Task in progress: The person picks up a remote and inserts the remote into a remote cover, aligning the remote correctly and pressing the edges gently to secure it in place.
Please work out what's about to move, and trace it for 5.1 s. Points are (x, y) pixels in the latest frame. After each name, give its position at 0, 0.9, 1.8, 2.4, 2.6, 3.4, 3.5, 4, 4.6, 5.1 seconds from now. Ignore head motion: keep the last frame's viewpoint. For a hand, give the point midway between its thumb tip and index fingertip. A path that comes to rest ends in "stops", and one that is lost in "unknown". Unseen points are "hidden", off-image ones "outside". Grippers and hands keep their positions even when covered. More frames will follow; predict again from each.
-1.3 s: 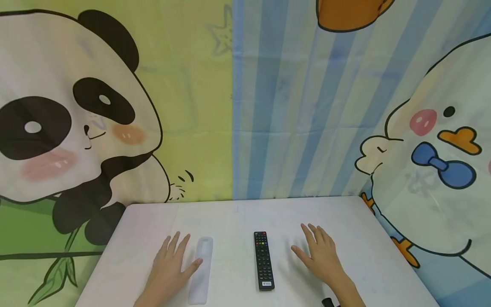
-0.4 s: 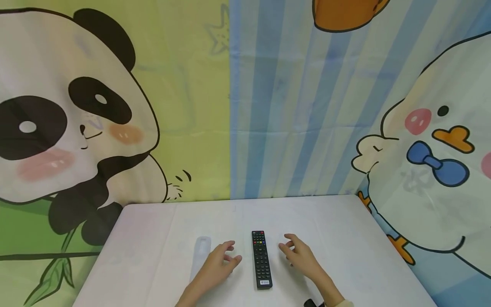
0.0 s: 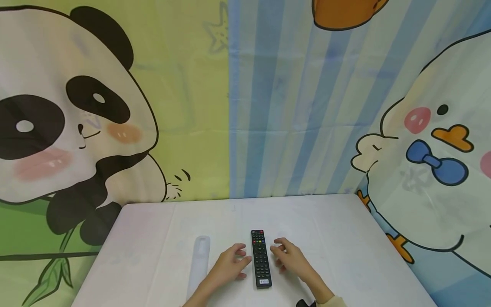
black remote control: (260, 258) (261, 258) (248, 257) (245, 257) (245, 255) (246, 241) (245, 241) (243, 247) stops
left hand: (247, 254) (255, 259) (241, 257) (237, 256) (238, 255) (236, 249) (236, 249) (240, 247) (240, 248) (237, 244)
right hand: (270, 246) (263, 257) (252, 253) (247, 251) (247, 249) (251, 242) (251, 243) (248, 249) (248, 250) (253, 232)

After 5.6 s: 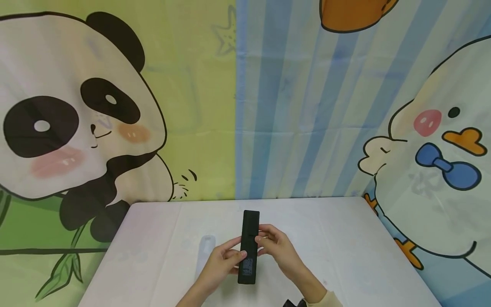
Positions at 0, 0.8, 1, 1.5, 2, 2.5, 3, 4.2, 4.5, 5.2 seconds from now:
black remote control: (249, 247) (247, 250) (245, 246) (232, 228) (220, 220) (218, 223) (215, 225) (232, 223) (235, 225) (237, 223)
translucent silicone remote cover: (202, 263) (202, 263) (202, 263) (202, 263) (202, 263) (202, 263) (201, 265) (217, 272) (226, 276) (230, 275)
left hand: (244, 246) (242, 249) (237, 252) (201, 253) (196, 250) (197, 250) (198, 247) (219, 244) (227, 245) (232, 245)
right hand: (254, 234) (248, 237) (246, 234) (235, 218) (222, 211) (220, 215) (216, 216) (233, 213) (236, 214) (242, 218)

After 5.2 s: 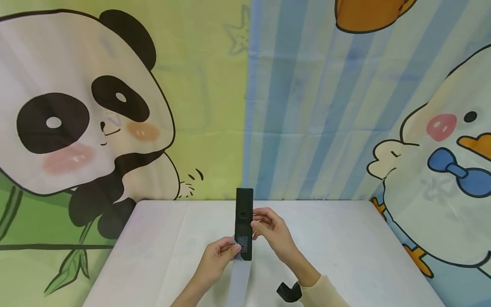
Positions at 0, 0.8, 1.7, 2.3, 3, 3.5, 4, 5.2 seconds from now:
black remote control: (244, 224) (236, 219) (241, 217) (246, 216) (248, 222) (253, 224) (252, 226) (235, 218)
translucent silicone remote cover: (239, 279) (244, 274) (238, 265) (245, 271) (243, 279) (245, 282) (247, 281) (233, 271)
left hand: (239, 247) (237, 240) (239, 239) (241, 241) (239, 246) (243, 248) (244, 247) (232, 234)
right hand: (250, 219) (251, 252) (249, 251) (254, 251) (252, 238) (251, 220) (250, 223) (247, 254)

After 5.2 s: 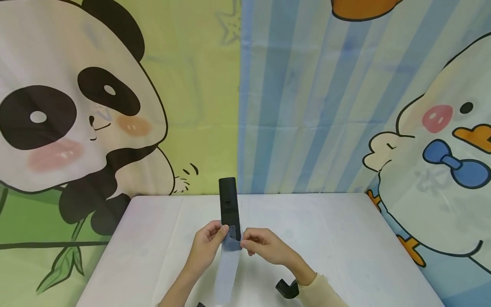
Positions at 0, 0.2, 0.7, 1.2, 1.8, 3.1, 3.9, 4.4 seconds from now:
black remote control: (230, 213) (233, 220) (236, 220) (247, 224) (251, 220) (247, 229) (239, 223) (242, 222)
translucent silicone remote cover: (228, 267) (226, 274) (246, 272) (245, 275) (248, 272) (245, 278) (242, 274) (244, 271)
left hand: (227, 230) (228, 235) (232, 235) (242, 237) (241, 248) (242, 251) (237, 241) (239, 240)
right hand: (242, 249) (243, 252) (246, 238) (242, 223) (245, 216) (242, 223) (247, 226) (253, 241)

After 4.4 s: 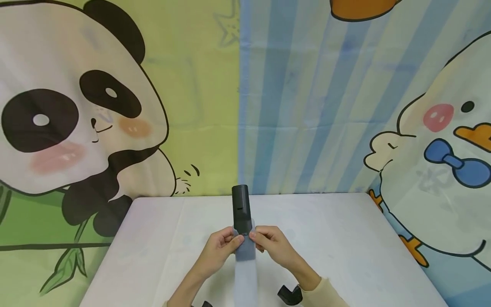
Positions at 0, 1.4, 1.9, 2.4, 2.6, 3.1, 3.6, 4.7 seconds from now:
black remote control: (243, 223) (248, 235) (250, 235) (243, 223) (246, 226) (248, 226) (263, 231) (260, 229)
translucent silicone remote cover: (245, 271) (243, 279) (246, 276) (245, 262) (250, 267) (257, 267) (260, 271) (256, 260)
left hand: (240, 241) (241, 253) (244, 246) (237, 235) (245, 234) (249, 232) (256, 243) (249, 236)
right hand: (254, 242) (244, 222) (245, 220) (255, 237) (258, 235) (258, 230) (260, 210) (257, 213)

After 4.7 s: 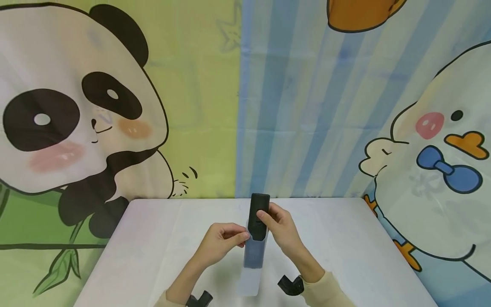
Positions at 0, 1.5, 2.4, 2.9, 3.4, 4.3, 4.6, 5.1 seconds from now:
black remote control: (257, 230) (241, 241) (248, 246) (252, 237) (252, 242) (244, 244) stops
translucent silicone remote cover: (253, 261) (243, 275) (248, 279) (251, 272) (254, 274) (244, 271) stops
left hand: (246, 237) (236, 219) (242, 225) (239, 249) (239, 248) (231, 238) (233, 239) (240, 219)
right hand: (254, 214) (253, 247) (246, 220) (252, 208) (249, 210) (243, 211) stops

